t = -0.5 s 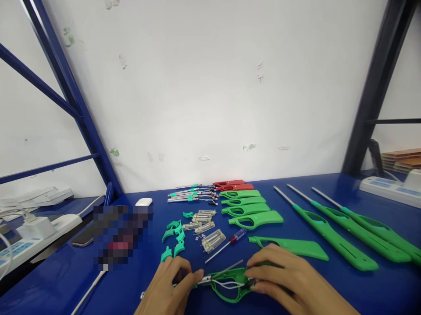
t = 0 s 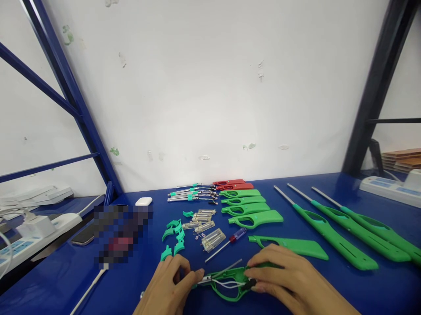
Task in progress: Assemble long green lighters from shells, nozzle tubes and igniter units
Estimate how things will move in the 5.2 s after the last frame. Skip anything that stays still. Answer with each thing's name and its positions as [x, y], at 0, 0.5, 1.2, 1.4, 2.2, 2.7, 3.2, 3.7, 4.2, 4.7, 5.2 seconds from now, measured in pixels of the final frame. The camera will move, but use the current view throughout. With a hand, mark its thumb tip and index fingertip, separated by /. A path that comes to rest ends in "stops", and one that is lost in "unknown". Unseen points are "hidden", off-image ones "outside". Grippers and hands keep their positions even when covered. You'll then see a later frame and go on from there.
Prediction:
metal nozzle tube with teal collar and wired igniter: [203, 280] [202, 280] [202, 282] [201, 282] [202, 282] [202, 281] [201, 281] [198, 282] [197, 282] [197, 281] [149, 289]
teal plastic trigger: [179, 248] [179, 248] [179, 248] [179, 248] [179, 248] [179, 248] [179, 248] [179, 248] [179, 248] [180, 253] [225, 279]
right hand: [249, 282]/[243, 281] [251, 286]/[244, 284] [251, 286]/[247, 284] [252, 284]/[249, 284] [253, 276]/[254, 278] [254, 278]/[255, 283] [253, 282]/[254, 287] [253, 284]/[254, 289] [252, 283]/[253, 287] [252, 280]/[250, 282] [253, 280]/[251, 282]

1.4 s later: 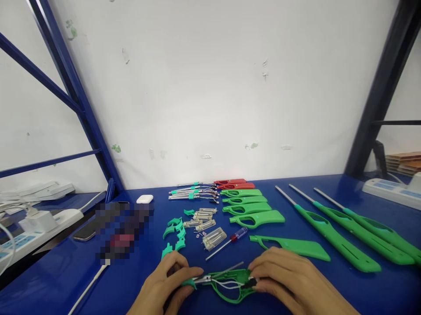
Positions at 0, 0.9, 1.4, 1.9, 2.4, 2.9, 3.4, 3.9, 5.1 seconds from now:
green lighter shell half (open inner side): [239, 283] [241, 285] [242, 285] [242, 284] [243, 284] [243, 284] [243, 285] [244, 285] [250, 287]
metal nozzle tube with teal collar and wired igniter: [202, 280] [203, 279] [203, 279] [202, 279] [199, 280] [198, 279] [198, 279] [150, 286] [159, 282]
teal plastic trigger: [180, 244] [180, 244] [180, 244] [180, 244] [180, 244] [180, 244] [181, 250] [226, 278] [237, 281]
right hand: [253, 283]/[250, 282] [254, 275]/[255, 277] [255, 277]/[256, 282] [254, 281]/[254, 286] [254, 282]/[255, 288] [253, 282]/[254, 286] [253, 279]/[251, 281] [254, 279]/[252, 281] [257, 279]/[253, 284]

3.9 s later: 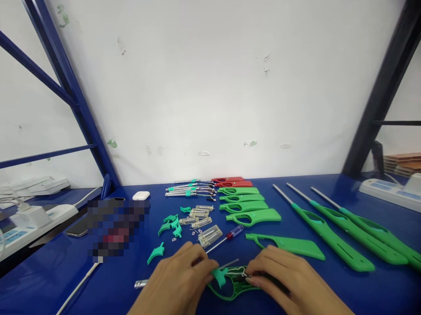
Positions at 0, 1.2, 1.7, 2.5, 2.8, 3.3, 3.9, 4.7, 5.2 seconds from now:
metal nozzle tube with teal collar and wired igniter: [142, 283] [152, 280] [155, 270] [157, 268] [156, 271] [154, 282] stops
teal plastic trigger: [220, 277] [231, 280] [231, 277] [231, 275] [231, 276] [233, 279] stops
left hand: [202, 271]/[217, 274] [199, 277]/[221, 277] [199, 274]/[224, 272] [198, 274]/[224, 273] [215, 281]/[226, 275] [214, 284]/[226, 279] [214, 285]/[227, 283] stops
right hand: [248, 277]/[246, 279] [251, 277]/[247, 282] [250, 275]/[247, 281] [249, 276]/[245, 279] [248, 279]/[246, 281] [248, 276]/[248, 281] [245, 279]/[250, 288] [245, 281]/[251, 292] [248, 277]/[251, 288]

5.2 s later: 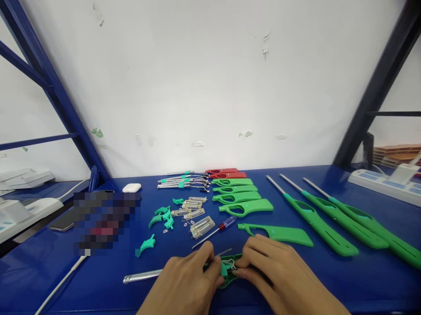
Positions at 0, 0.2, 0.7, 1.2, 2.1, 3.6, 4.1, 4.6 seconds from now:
metal nozzle tube with teal collar and wired igniter: [144, 276] [144, 276] [145, 275] [144, 274] [147, 272] [183, 270] stops
left hand: [205, 273]/[218, 271] [205, 273]/[218, 271] [204, 275]/[217, 272] [205, 274]/[218, 269] [206, 276]/[218, 273] [174, 235]/[187, 237] [170, 225]/[178, 228] [179, 225]/[186, 229]
right hand: [239, 265]/[241, 276] [239, 269]/[245, 283] [237, 264]/[239, 277] [233, 271]/[239, 275] [238, 269]/[238, 282] [236, 276]/[225, 256] [229, 241]/[212, 239] unknown

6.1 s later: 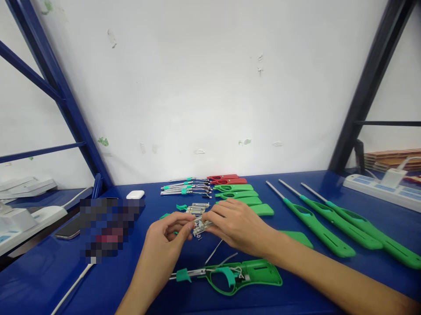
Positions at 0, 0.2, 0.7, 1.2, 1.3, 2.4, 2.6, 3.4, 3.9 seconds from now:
green lighter shell half (open inner side): [245, 275] [245, 275] [245, 275] [245, 275] [245, 275] [253, 273] [248, 274] stops
metal nozzle tube with teal collar and wired igniter: [191, 274] [191, 274] [191, 274] [191, 274] [191, 274] [160, 279] stops
clear plastic gas tank: [203, 226] [203, 226] [204, 226] [203, 228] [203, 228] [225, 213] [254, 248] [253, 256] [251, 256]
tiny translucent valve clip: [195, 224] [197, 225] [198, 226] [198, 230] [198, 230] [215, 211] [238, 242] [238, 254] [238, 255]
left hand: [197, 221]/[197, 223] [200, 222]/[198, 224] [202, 223]/[200, 223] [200, 226]/[176, 243] [200, 227]/[175, 245] [226, 253]/[234, 257] [224, 253]/[233, 255] [226, 254]/[236, 255] [226, 256]/[236, 257]
right hand: [205, 228]/[207, 223] [205, 228]/[207, 224] [207, 227]/[208, 223] [212, 227]/[213, 236] [213, 227]/[213, 237] [225, 219]/[223, 214] [248, 247]/[242, 231] [252, 261]/[243, 252] [251, 261]/[242, 252]

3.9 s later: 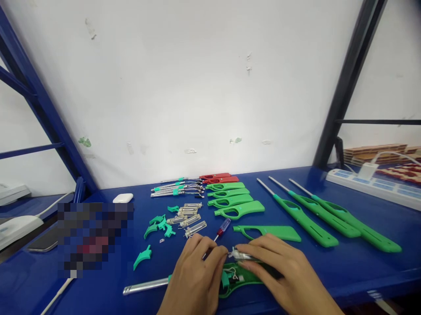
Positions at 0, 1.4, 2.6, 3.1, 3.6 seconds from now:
metal nozzle tube with teal collar and wired igniter: [151, 284] [152, 287] [141, 293] [144, 291] [148, 290]
clear plastic gas tank: [243, 255] [240, 261] [245, 261] [249, 260] [245, 268]
tiny translucent valve clip: [231, 255] [233, 260] [234, 262] [237, 261] [239, 268]
left hand: [218, 256]/[229, 257] [215, 264]/[231, 267] [204, 283]/[219, 272] unknown
right hand: [244, 259]/[234, 251] [246, 263]/[234, 258] [243, 262]/[231, 255] [245, 261]/[239, 261] [247, 259]/[240, 272]

